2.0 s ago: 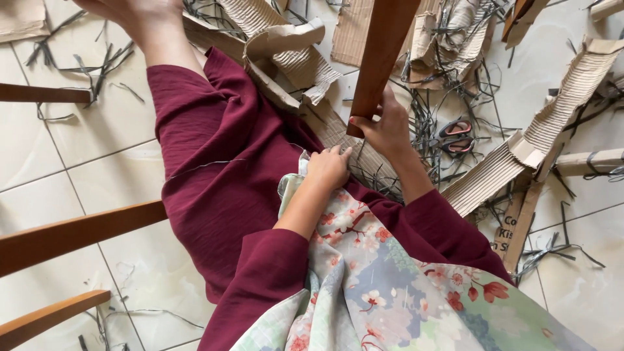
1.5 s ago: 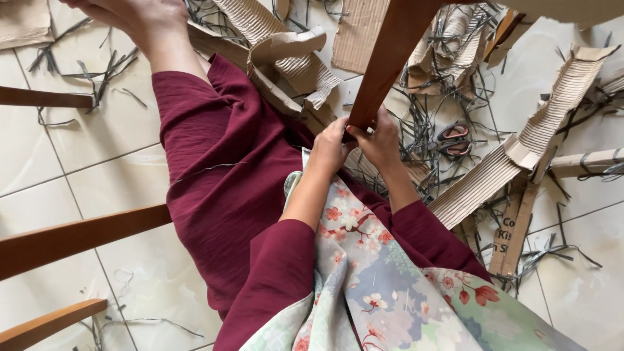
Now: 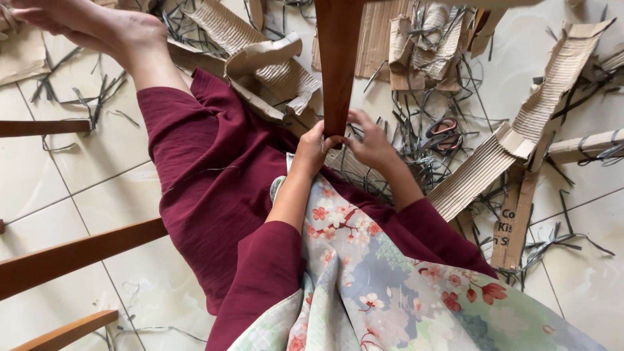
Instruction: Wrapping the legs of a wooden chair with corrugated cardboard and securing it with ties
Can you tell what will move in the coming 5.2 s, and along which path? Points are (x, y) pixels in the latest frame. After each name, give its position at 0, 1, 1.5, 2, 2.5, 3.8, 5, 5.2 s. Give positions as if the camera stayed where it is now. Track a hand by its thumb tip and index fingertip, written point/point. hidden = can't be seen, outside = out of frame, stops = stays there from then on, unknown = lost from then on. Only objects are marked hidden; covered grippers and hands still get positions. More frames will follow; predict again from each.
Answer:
corrugated cardboard strip: (470, 178) (470, 178) (470, 178) (470, 178) (444, 162) (328, 92) stops
left hand: (345, 140)/(334, 126) (340, 135)/(333, 127) (347, 144)/(339, 139) (331, 161)/(318, 145) (322, 174)/(308, 174) stops
right hand: (338, 141)/(346, 113) (332, 136)/(332, 115) (345, 142)/(344, 121) (410, 181)/(412, 173) (425, 208)/(407, 191) (345, 104)/(350, 94) (387, 128)/(388, 124) (380, 134)/(383, 137)

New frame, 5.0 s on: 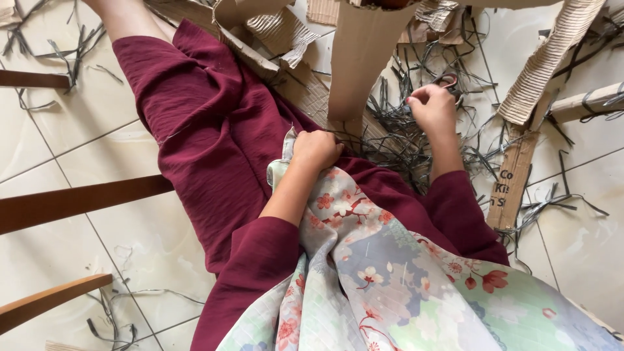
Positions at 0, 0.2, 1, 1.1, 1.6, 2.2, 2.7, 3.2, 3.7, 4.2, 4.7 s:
corrugated cardboard strip: (359, 60) (359, 60) (359, 60) (359, 60) (359, 60) (359, 60) (359, 60) (359, 60) (359, 60) (359, 60) (401, 58)
black plastic tie: hidden hidden hidden hidden hidden (369, 101) (366, 130) (352, 118) (365, 140) (406, 107) (474, 82)
left hand: (340, 147)/(327, 148) (339, 147)/(327, 148) (341, 146)/(328, 148) (340, 146)/(327, 148) (343, 143)/(332, 140) (338, 143)/(331, 140) (366, 127)/(362, 132) (349, 126)/(354, 146) (367, 115)/(365, 140) (390, 75)/(393, 110) (419, 64)/(376, 32)
right hand: (410, 100)/(411, 97) (400, 107)/(403, 111) (382, 101)/(386, 96) (396, 93)/(398, 88) (422, 100)/(425, 76) (365, 110)/(373, 96) (369, 136)/(376, 136) (378, 126)/(389, 100) (378, 139)/(377, 107) (415, 136)/(417, 127) (490, 76)/(493, 73)

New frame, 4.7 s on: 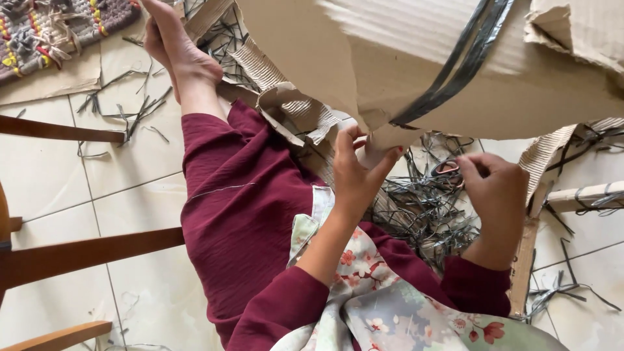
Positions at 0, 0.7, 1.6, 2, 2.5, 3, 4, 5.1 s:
corrugated cardboard strip: (382, 148) (369, 152) (376, 152) (381, 146) (373, 151) (384, 166) (391, 154) (375, 155)
black plastic tie: (449, 168) (412, 140) (363, 143) (376, 150) (410, 178) (418, 169) (412, 151) (380, 148)
left hand: (398, 153)/(366, 129) (394, 146)/(366, 117) (376, 144)/(377, 150) (384, 156)/(392, 168) (395, 168)/(405, 182) (388, 146)/(399, 145) (399, 145)/(413, 142) (364, 146)/(360, 145)
right hand: (460, 164)/(463, 162) (427, 138)/(422, 132) (407, 133)/(422, 139) (402, 136)/(413, 140) (384, 165)/(385, 153) (397, 157)/(395, 150) (417, 156)/(408, 159) (404, 154)/(390, 158)

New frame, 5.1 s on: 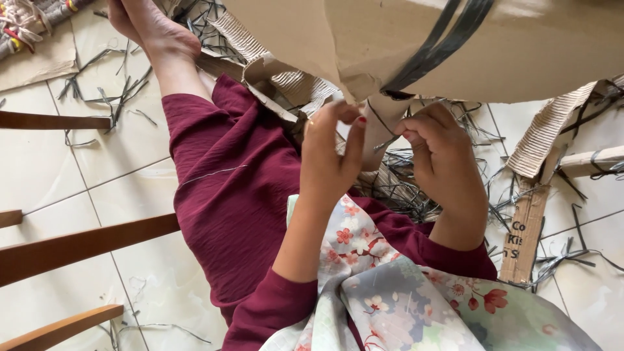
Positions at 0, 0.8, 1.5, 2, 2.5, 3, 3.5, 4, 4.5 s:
black plastic tie: (382, 120) (392, 112) (419, 116) (416, 109) (406, 109) (404, 105) (401, 102) (396, 102) (386, 114)
left hand: (365, 119)/(360, 118) (361, 119)/(375, 143) (407, 126)/(411, 115) (397, 122)/(415, 110) (397, 115)/(395, 94) (388, 120)/(390, 90) (392, 122)/(385, 98) (389, 118)/(400, 95) (390, 129)/(346, 99)
right hand: (409, 125)/(394, 131) (440, 99)/(425, 108) (437, 113)/(432, 119) (426, 120)/(426, 112) (412, 117)/(404, 125) (404, 111)/(407, 109) (403, 111)/(413, 110) (410, 112)/(399, 112) (398, 120)/(395, 123)

